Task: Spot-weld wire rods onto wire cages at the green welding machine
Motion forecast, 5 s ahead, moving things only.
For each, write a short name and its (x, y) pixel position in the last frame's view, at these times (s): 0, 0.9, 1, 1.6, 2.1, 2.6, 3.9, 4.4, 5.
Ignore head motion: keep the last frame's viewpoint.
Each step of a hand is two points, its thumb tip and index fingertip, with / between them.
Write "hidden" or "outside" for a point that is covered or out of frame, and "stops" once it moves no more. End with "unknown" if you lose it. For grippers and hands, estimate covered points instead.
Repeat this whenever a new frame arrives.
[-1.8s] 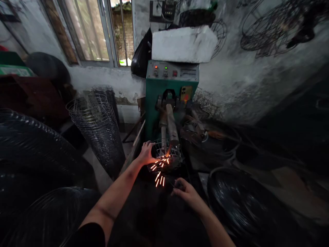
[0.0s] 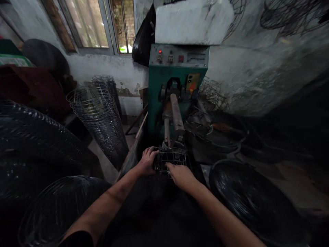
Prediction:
cylindrical wire cage: (171, 161) (172, 156) (172, 157) (170, 152) (170, 149) (164, 148) (171, 158) stops
thin wire rods: (169, 167) (174, 161) (173, 162) (187, 178) (193, 183) (183, 190) (169, 164) (172, 161) (178, 164)
left hand: (158, 172)/(159, 151) (163, 169)/(164, 147) (163, 168)/(164, 147) (162, 156)/(160, 138) (161, 156)/(158, 135) (155, 158)/(147, 137) (160, 171)/(160, 149) (164, 167)/(163, 147) (165, 160)/(161, 141)
right hand: (171, 172)/(166, 167) (174, 165)/(170, 161) (175, 165)/(171, 160) (188, 179)/(185, 177) (191, 185)/(192, 183) (183, 191)/(183, 191) (172, 169)/(167, 165) (174, 166)/(169, 161) (178, 165)/(175, 162)

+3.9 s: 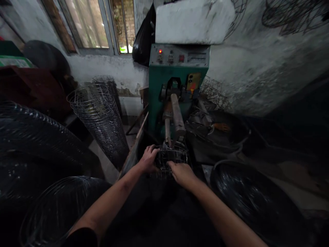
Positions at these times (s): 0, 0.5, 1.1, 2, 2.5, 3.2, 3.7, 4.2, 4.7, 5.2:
cylindrical wire cage: (172, 158) (173, 156) (171, 156) (168, 149) (164, 148) (171, 162) (174, 162) (174, 156) stops
thin wire rods: (170, 165) (172, 161) (178, 164) (180, 177) (172, 169) (169, 170) (169, 169) (170, 163) (174, 162) (179, 165)
left hand: (161, 171)/(160, 149) (165, 168)/(164, 148) (166, 161)/(162, 142) (163, 156)/(156, 135) (156, 157)/(149, 139) (163, 177)/(163, 155) (166, 176)/(164, 155) (169, 168)/(165, 149) (169, 164)/(165, 146) (169, 161)/(165, 143)
right hand: (173, 170)/(168, 165) (175, 167)/(170, 162) (179, 166)/(176, 163) (183, 179)/(181, 178) (180, 172)/(168, 164) (169, 176)/(165, 173) (172, 174)/(169, 172) (174, 166)/(171, 164) (175, 165)/(173, 159) (180, 167)/(176, 163)

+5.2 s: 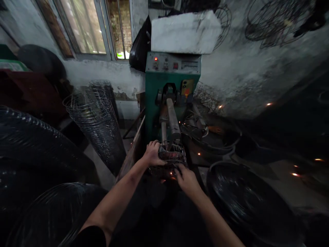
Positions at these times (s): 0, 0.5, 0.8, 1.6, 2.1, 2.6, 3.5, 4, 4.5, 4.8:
cylindrical wire cage: (170, 157) (170, 158) (169, 158) (168, 152) (165, 152) (163, 155) (171, 163) (170, 160) (169, 158) (168, 156)
thin wire rods: (175, 167) (175, 170) (176, 172) (176, 176) (176, 180) (172, 176) (167, 170) (168, 164) (175, 164) (178, 168)
left hand: (166, 163)/(161, 146) (167, 164)/(162, 147) (166, 162)/(161, 145) (164, 154)/(160, 139) (155, 163)/(148, 139) (154, 164)/(149, 144) (164, 174)/(161, 156) (164, 168)/(162, 151) (165, 163)/(160, 147) (165, 160)/(160, 145)
right hand: (177, 169)/(173, 165) (176, 173)/(172, 170) (177, 174)/(173, 172) (177, 179)/(173, 177) (177, 182)/(181, 182) (171, 176)/(170, 176) (169, 174)/(165, 171) (170, 168)/(167, 164) (176, 166)/(172, 161) (180, 171)/(175, 167)

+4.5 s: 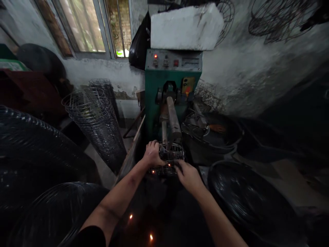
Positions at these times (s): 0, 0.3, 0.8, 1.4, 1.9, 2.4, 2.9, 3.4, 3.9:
cylindrical wire cage: (169, 158) (168, 156) (167, 153) (164, 151) (161, 156) (169, 163) (170, 161) (170, 159) (168, 157)
thin wire rods: (176, 164) (179, 168) (177, 172) (173, 176) (164, 163) (164, 169) (166, 166) (168, 163) (173, 166)
left hand: (165, 163)/(160, 146) (166, 160)/(160, 144) (165, 153)/(159, 139) (154, 160)/(146, 138) (152, 165)/(147, 143) (160, 175)/(159, 156) (163, 173)/(162, 153) (166, 169)/(163, 151) (164, 162)/(161, 145)
right hand: (176, 166)/(173, 161) (180, 171)/(175, 167) (178, 174)/(174, 171) (173, 176)/(172, 176) (164, 166)/(159, 159) (168, 174)/(164, 172) (169, 171)/(166, 167) (170, 168)/(166, 163) (175, 170)/(170, 165)

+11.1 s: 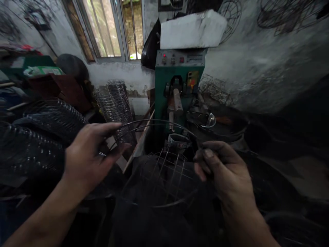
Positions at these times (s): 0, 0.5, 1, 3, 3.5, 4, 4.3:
round wire grid: (169, 177) (169, 177) (168, 184) (165, 180) stops
large wire ring: (157, 163) (167, 188) (168, 185) (165, 182) (167, 184) (166, 182) (164, 181)
left hand: (124, 146)/(119, 129) (149, 156)/(149, 157) (147, 159)/(148, 155) (151, 162)/(150, 160) (149, 162)/(149, 159) (147, 157)/(148, 156) (147, 159)/(148, 157)
right hand: (204, 150)/(204, 148) (188, 157)/(186, 161) (190, 162)/(185, 161) (182, 211)/(195, 177) (184, 209)/(193, 178) (192, 168)/(190, 167) (186, 164)/(181, 160)

